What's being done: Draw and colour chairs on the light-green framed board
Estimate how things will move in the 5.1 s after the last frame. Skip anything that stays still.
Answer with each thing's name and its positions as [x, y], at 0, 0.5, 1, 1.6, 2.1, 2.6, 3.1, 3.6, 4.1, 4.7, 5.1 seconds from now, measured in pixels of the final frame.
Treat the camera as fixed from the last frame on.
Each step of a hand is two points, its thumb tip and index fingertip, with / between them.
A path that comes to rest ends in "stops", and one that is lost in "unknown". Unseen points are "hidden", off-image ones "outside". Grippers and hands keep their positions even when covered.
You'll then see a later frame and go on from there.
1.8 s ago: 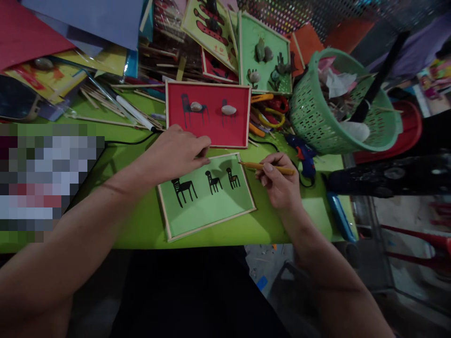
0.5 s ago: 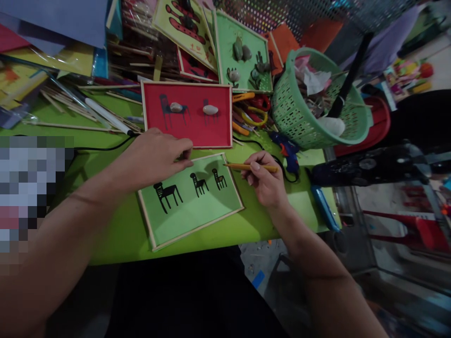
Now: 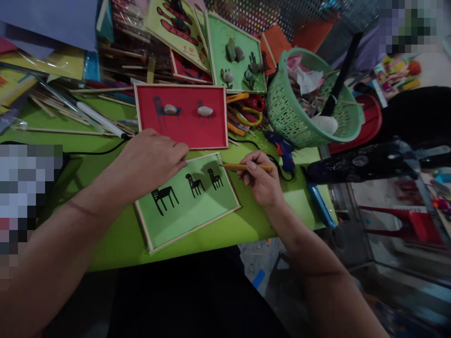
slim yellow craft knife: [247, 167] [250, 165] [251, 163] [251, 163] [251, 163] [251, 163] [251, 163] [251, 163] [251, 163] [252, 160] [249, 158]
left hand: [183, 160]/[176, 161] [182, 160]/[177, 162] [183, 159]/[175, 161] [183, 160]/[177, 161] [182, 161]/[175, 160] [182, 160]/[175, 160] [182, 159]/[174, 160] [182, 160]/[176, 162] [181, 159]/[175, 160] [180, 153]/[173, 155] [183, 148]/[178, 152]
right hand: [246, 161]/[246, 165] [251, 156]/[243, 160] [255, 155]/[244, 158] [256, 156]/[244, 159] [256, 156]/[244, 159] [257, 156]/[244, 159] [257, 156]/[243, 159] [257, 155]/[244, 159] [258, 155]/[244, 159] [255, 156]/[244, 155] [236, 168]/[240, 154]

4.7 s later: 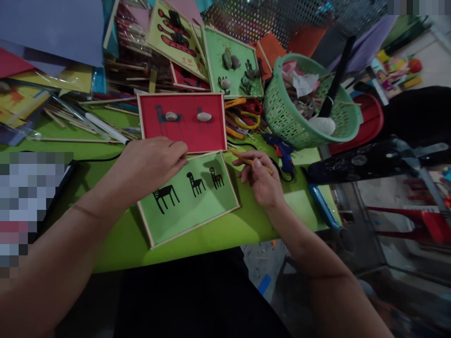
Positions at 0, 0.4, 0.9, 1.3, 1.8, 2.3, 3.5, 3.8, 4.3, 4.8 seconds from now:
light-green framed board with chair drawings: [188, 198] [188, 198] [186, 196] [188, 194] [191, 191] [192, 190] [200, 192] [195, 193] [193, 190] [194, 187]
slim yellow craft knife: [251, 162] [247, 161] [250, 161] [251, 161] [252, 160] [254, 160] [253, 160] [252, 159] [256, 158] [260, 157]
right hand: [253, 159]/[242, 157] [235, 170]/[239, 157] [237, 169]/[239, 156] [238, 168]/[241, 156] [235, 171]/[240, 155] [236, 171]/[243, 153] [236, 171]/[245, 155] [236, 170]/[244, 154] [239, 169]/[247, 151] [242, 167]/[250, 148]

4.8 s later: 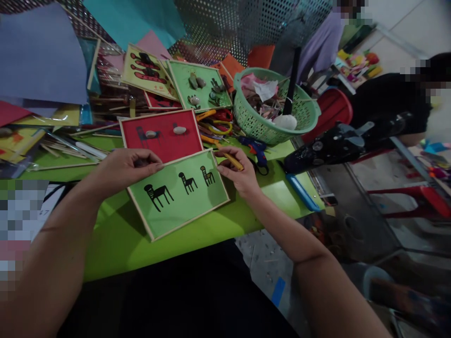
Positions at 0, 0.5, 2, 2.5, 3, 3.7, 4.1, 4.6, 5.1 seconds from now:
slim yellow craft knife: [230, 158] [238, 155] [194, 172] [194, 176] [146, 138] [96, 136] [100, 139] [105, 142] [105, 142]
white marker with black ends: [92, 150] [92, 150] [92, 150] [92, 150] [92, 150] [92, 150] [145, 150] [208, 150] [216, 155]
right hand: [215, 168]/[221, 152] [233, 152]/[228, 148] [188, 171]/[188, 168] [195, 179]/[195, 174] [143, 147]/[144, 141] [102, 164]/[110, 160] [107, 144]/[127, 141] [182, 150]/[197, 154] [197, 144]/[200, 158]

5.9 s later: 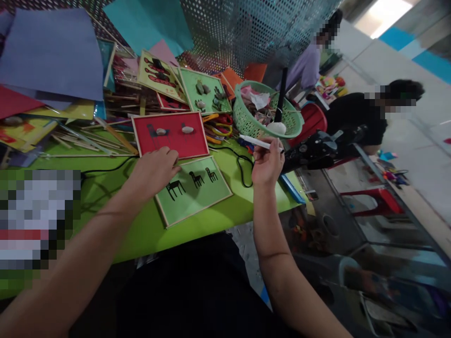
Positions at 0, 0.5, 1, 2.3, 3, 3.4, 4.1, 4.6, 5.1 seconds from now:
light-green framed board with chair drawings: [193, 190] [196, 183] [202, 170] [201, 172] [199, 170] [197, 170] [201, 167] [202, 171] [203, 172]
white marker with black ends: [259, 143] [262, 143] [239, 162] [222, 178] [230, 166] [230, 165] [232, 165] [222, 177] [218, 182]
left hand: [176, 167]/[172, 164] [179, 158]/[178, 158] [189, 149]/[190, 143] [187, 171]/[185, 154] [193, 191]/[199, 193] [195, 185]/[194, 189] [172, 179]/[169, 178] [181, 163]/[178, 160] [185, 170]/[178, 158]
right hand: [276, 138]/[262, 142] [277, 139]/[261, 142] [236, 157]/[241, 160] [207, 176]/[213, 178] [224, 158]/[225, 164] [223, 158]/[224, 164] [225, 157]/[226, 163] [210, 176]/[211, 174] [202, 182]/[209, 183]

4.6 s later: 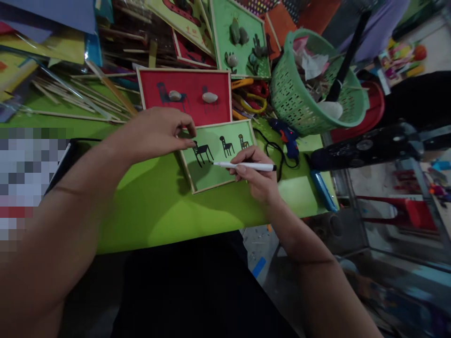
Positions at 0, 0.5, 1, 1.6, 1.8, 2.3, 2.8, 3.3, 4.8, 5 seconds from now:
white marker with black ends: [245, 166] [236, 171] [235, 171] [234, 170] [234, 170] [236, 174] [237, 175] [237, 175] [239, 172] [239, 172]
left hand: [196, 142]/[192, 137] [200, 151]/[192, 135] stops
right hand: [235, 166]/[234, 162] [221, 171]/[228, 173] [220, 171]/[228, 172] [220, 170]/[228, 171] [219, 170]/[228, 171] [221, 175]/[229, 176] [222, 176]/[230, 177] [221, 175]/[229, 177] [222, 172]/[231, 172] [222, 173]/[232, 174]

